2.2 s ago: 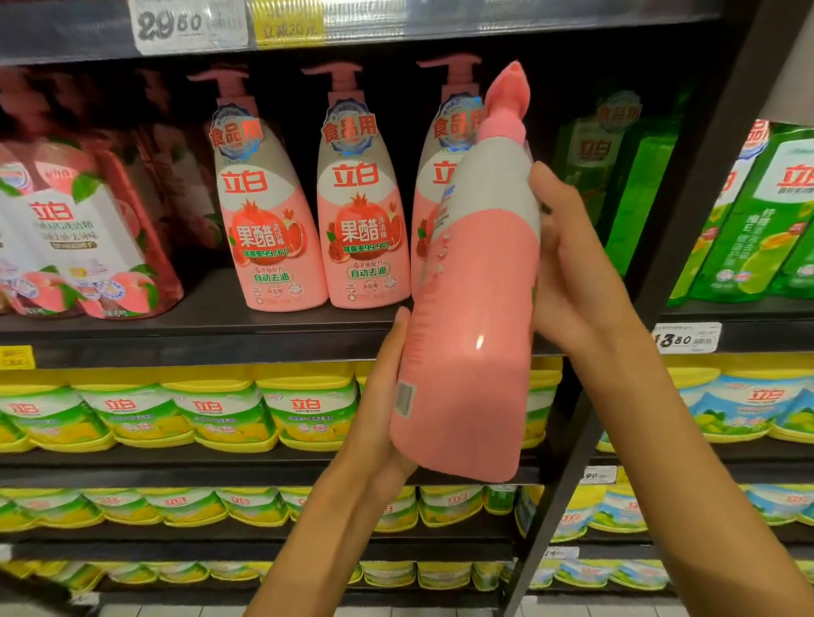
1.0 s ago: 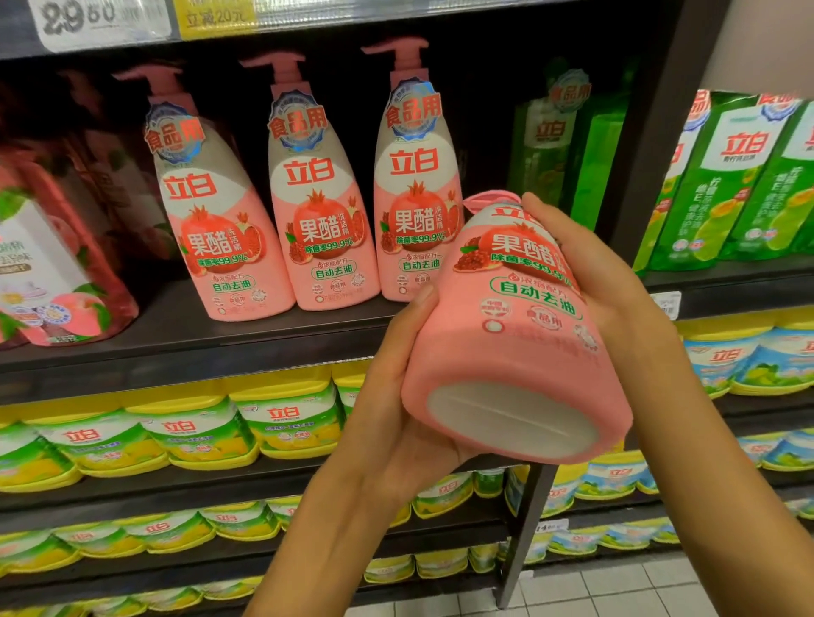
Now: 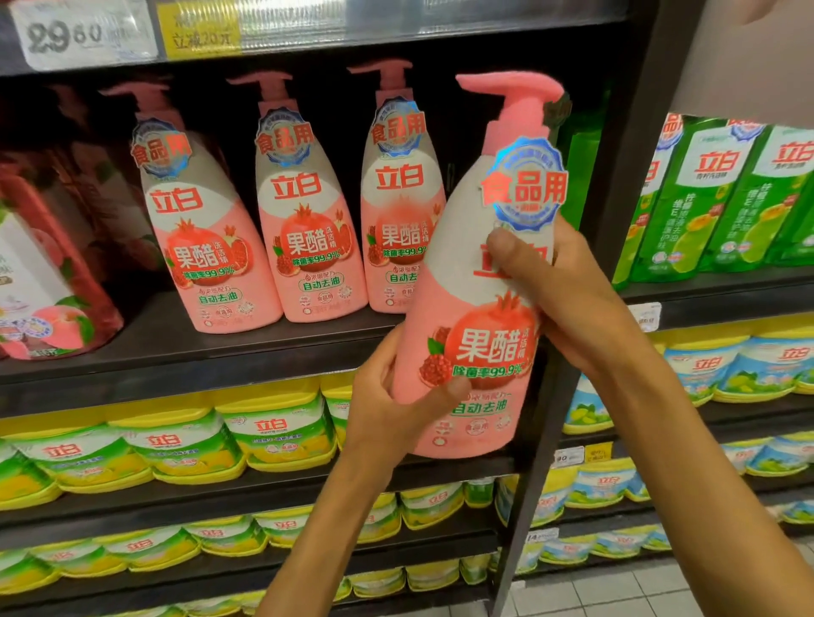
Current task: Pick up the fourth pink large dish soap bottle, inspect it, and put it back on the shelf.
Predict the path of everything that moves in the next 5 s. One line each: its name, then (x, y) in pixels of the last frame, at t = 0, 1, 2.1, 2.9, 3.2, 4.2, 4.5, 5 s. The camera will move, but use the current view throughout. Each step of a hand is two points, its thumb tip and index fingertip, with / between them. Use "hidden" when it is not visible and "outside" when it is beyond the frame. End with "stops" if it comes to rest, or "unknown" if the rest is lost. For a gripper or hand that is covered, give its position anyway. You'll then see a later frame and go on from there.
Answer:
pink pump bottle of dish soap: (486, 293) (450, 290) (441, 271) (448, 275) (440, 297) (444, 280) (478, 312) (501, 357)
left hand: (476, 385)/(448, 322) (417, 361)/(434, 335) (422, 364)/(448, 327) (369, 311)/(423, 300) (381, 309)/(426, 308) (386, 298)/(436, 297) (409, 314)/(460, 312) (420, 342)/(481, 353)
right hand: (476, 237)/(475, 206) (434, 262)/(436, 200) (465, 174)/(442, 170) (445, 206)/(419, 186) (429, 205)/(422, 195) (450, 180)/(426, 173) (481, 211)/(458, 232) (505, 264)/(495, 282)

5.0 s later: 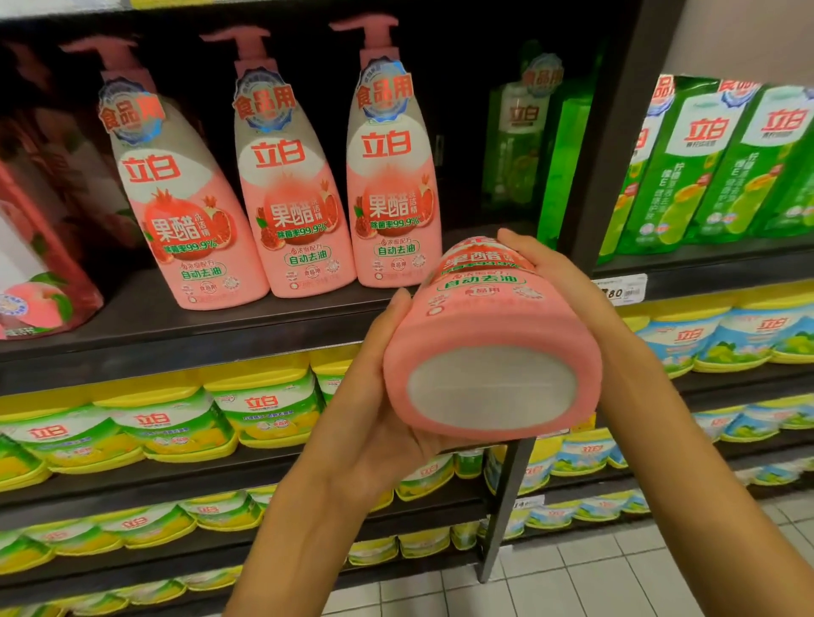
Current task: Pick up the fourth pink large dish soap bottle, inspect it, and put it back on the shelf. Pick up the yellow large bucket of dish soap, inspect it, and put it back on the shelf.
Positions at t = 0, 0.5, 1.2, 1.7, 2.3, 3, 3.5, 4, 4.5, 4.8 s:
pink pump bottle of dish soap: (490, 324) (496, 298) (470, 290) (458, 274) (494, 195) (493, 182) (490, 175) (490, 167) stops
yellow jug of dish soap: hidden hidden (476, 364) (476, 364) (476, 364) (476, 364) (476, 364) (476, 364) (476, 364) (459, 364)
left hand: (408, 308)/(469, 320) (482, 359)/(483, 327) (454, 390)/(431, 293) (482, 336)/(450, 301) (477, 267)/(433, 220) (491, 271)/(448, 225) (482, 276)/(458, 235) (434, 320)/(445, 285) (419, 404)/(403, 358) (439, 399)/(410, 361)
right hand: (494, 233)/(484, 251) (502, 231)/(491, 202) (463, 349)/(453, 233) (436, 222)/(460, 189) (474, 156)/(526, 117) (494, 141)/(540, 106) (496, 146)/(529, 120) (486, 206)/(528, 165) (460, 382)/(508, 334) (453, 353)/(500, 323)

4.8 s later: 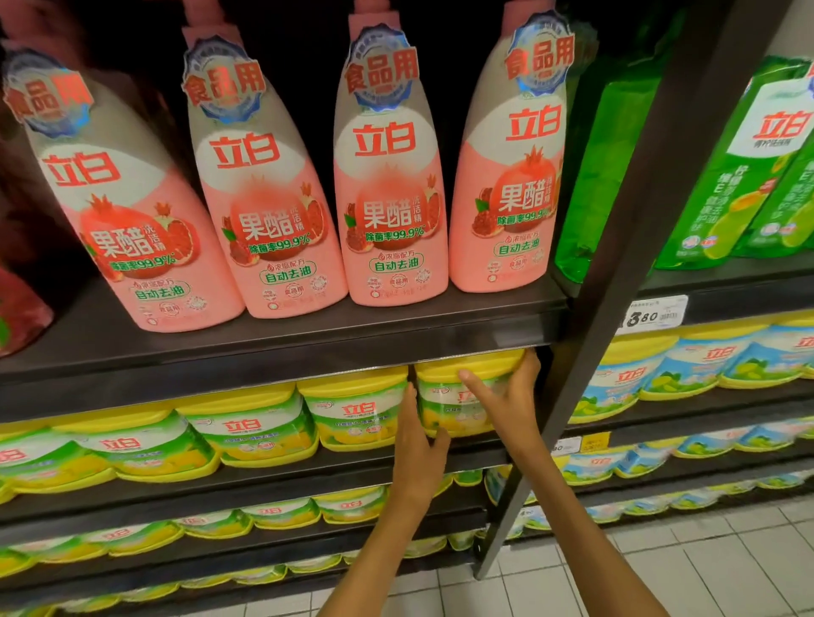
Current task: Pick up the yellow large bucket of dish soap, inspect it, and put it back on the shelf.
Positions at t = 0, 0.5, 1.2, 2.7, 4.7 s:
yellow jug of dish soap: (466, 394) (467, 400) (463, 436) (435, 535) (443, 538)
left hand: (441, 425)/(409, 381) (443, 436)/(417, 391) (437, 451)/(416, 417) (390, 512)/(403, 501) (397, 529)/(433, 544)
right hand: (458, 375)/(511, 340) (464, 391)/(506, 365) (466, 453)/(512, 400) (466, 433)/(454, 437) (472, 428)/(445, 426)

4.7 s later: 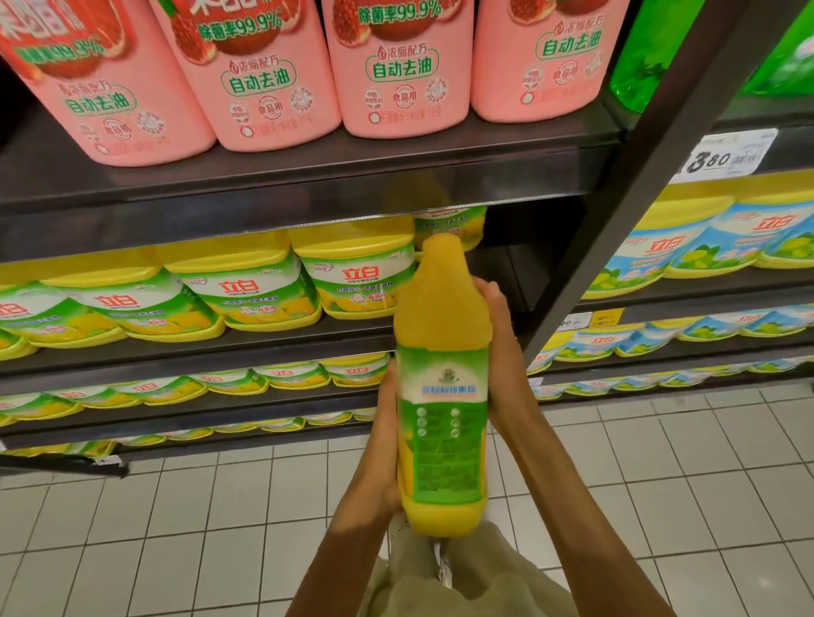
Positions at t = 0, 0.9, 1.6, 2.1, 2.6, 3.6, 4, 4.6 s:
yellow jug of dish soap: (444, 388) (458, 363) (468, 355) (451, 364) (458, 373) (464, 386) (420, 372) (439, 385)
left hand: (399, 383)/(434, 397) (416, 365)/(415, 362) (436, 401)/(415, 359) (416, 384)/(408, 351) (426, 356)/(429, 360) (407, 350)/(452, 362) unknown
right hand: (483, 287)/(452, 290) (500, 306)/(476, 300) (508, 360)/(498, 296) (479, 329)/(504, 266) (502, 293)/(472, 288) (504, 253)/(469, 268) (451, 229)/(444, 223) (492, 257)/(478, 270)

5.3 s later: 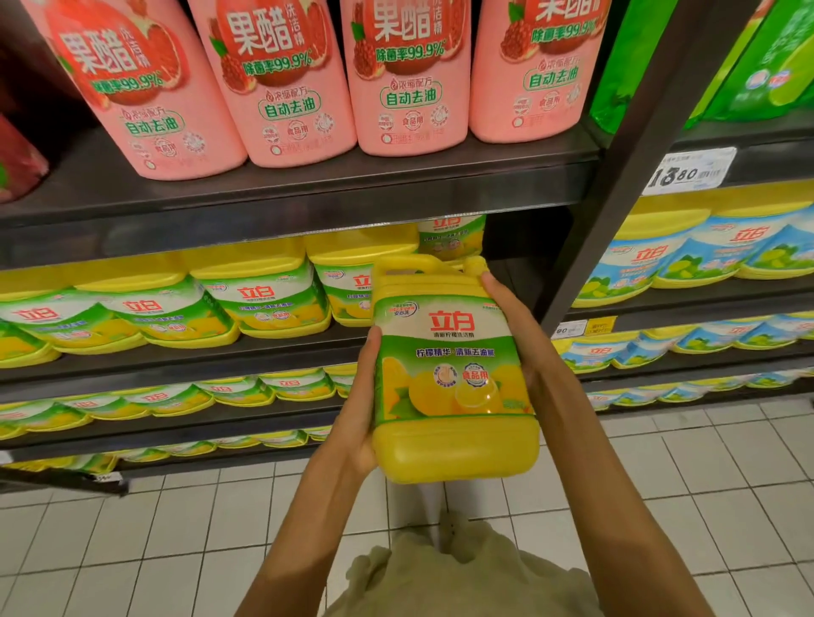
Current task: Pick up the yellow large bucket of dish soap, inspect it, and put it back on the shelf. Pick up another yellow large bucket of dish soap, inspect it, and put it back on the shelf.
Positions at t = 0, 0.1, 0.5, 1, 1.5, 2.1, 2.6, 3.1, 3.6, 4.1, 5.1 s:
yellow jug of dish soap: (450, 369) (453, 370) (449, 371) (458, 365) (473, 352) (466, 303) (474, 277) (478, 272) (482, 265) (480, 257) (480, 257)
yellow jug of dish soap: (346, 277) (346, 277) (346, 277) (346, 277) (346, 277) (346, 277) (346, 277) (346, 277) (346, 277) (367, 275) (337, 310)
left hand: (381, 331)/(440, 336) (386, 327)/(433, 338) (408, 339)/(437, 342) (425, 349)/(433, 341) (448, 393)/(438, 343) (454, 341)/(431, 301) (465, 310)/(437, 275) (458, 294)/(446, 301) (450, 298)/(443, 301) (366, 310)/(335, 276) (334, 333)/(308, 331)
right hand: (473, 280)/(445, 290) (475, 275)/(450, 289) (478, 309)/(456, 317) (490, 318)/(470, 309) (490, 349)/(507, 292) (506, 234)/(490, 245) (523, 223)/(512, 218) (513, 229)/(521, 234) (522, 223)/(526, 224) (382, 260)/(412, 243) (394, 257)/(379, 252)

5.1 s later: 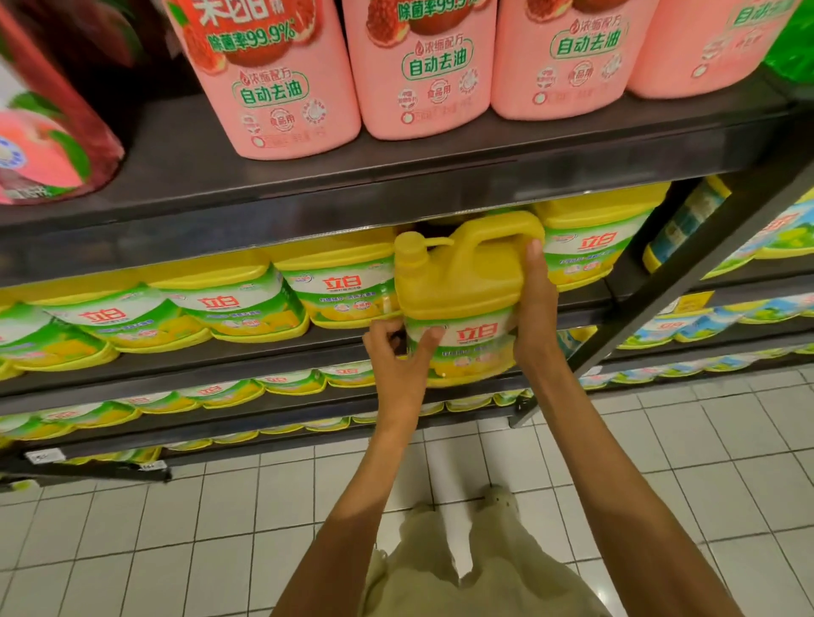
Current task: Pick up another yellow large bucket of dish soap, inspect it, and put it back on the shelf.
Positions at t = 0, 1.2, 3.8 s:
yellow jug of dish soap: (463, 303) (516, 384) (493, 419)
left hand: (440, 326)/(412, 325) (452, 353)/(485, 361) (429, 414)/(455, 447)
right hand: (525, 240)/(498, 235) (562, 314)/(545, 300) (545, 269)/(525, 276)

